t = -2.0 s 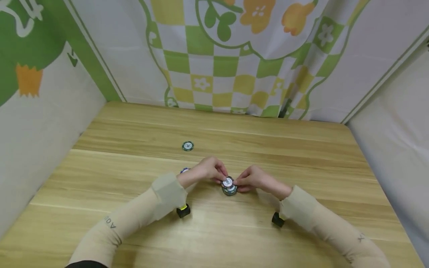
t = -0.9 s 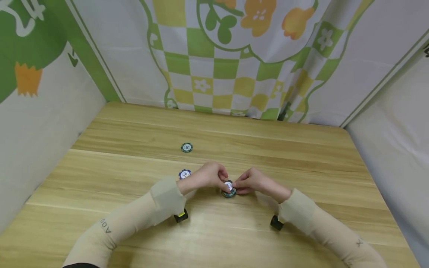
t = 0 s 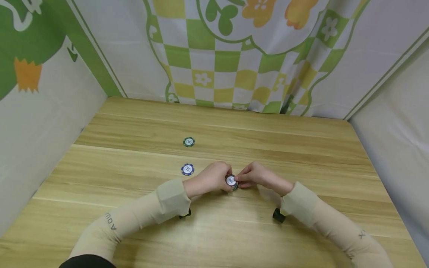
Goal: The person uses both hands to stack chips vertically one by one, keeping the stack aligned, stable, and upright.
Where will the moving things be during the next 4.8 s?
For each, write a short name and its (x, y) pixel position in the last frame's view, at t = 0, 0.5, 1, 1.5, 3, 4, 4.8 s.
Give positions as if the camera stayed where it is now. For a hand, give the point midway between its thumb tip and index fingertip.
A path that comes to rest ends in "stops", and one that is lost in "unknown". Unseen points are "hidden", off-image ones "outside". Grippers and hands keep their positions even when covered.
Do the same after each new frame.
left hand: (224, 184) (222, 184) (222, 184) (222, 184) (195, 161) (185, 168) (186, 169)

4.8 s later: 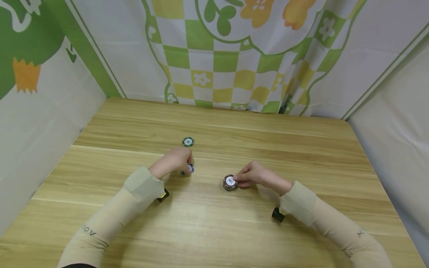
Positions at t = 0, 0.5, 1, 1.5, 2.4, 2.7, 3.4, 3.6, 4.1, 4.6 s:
blue poker chip: (188, 169) (190, 173) (193, 173) (202, 171) (222, 174) (224, 176) (226, 177) (227, 178) stops
left hand: (185, 169) (187, 169) (190, 168) (197, 166) (215, 169) (217, 170) (218, 172) (219, 173) (220, 179) (222, 180)

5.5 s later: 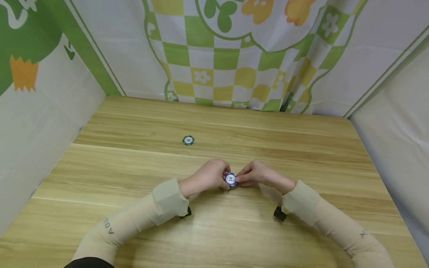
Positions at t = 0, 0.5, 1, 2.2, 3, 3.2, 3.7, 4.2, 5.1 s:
left hand: (223, 180) (224, 181) (224, 181) (217, 157) (199, 139) (195, 136) (188, 135) (187, 141) (185, 141)

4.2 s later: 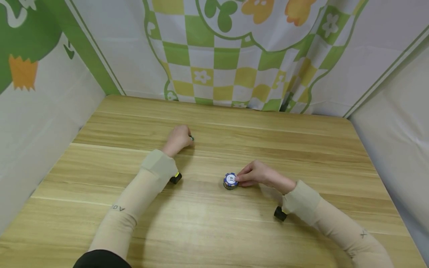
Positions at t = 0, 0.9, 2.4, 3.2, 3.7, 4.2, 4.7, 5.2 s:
green poker chip: (191, 138) (191, 139) (191, 143) (204, 155) (212, 161) (221, 167) (225, 172) (226, 174)
left hand: (187, 141) (185, 140) (187, 139) (199, 150) (208, 156) (216, 161) (220, 165) (222, 169)

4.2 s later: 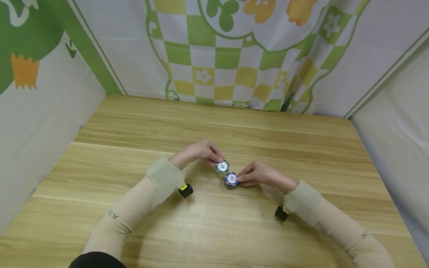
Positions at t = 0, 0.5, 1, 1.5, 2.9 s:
green poker chip: (223, 166) (226, 171) (227, 174) (229, 176) (232, 178)
left hand: (217, 160) (220, 165) (223, 169) (223, 170) (225, 181)

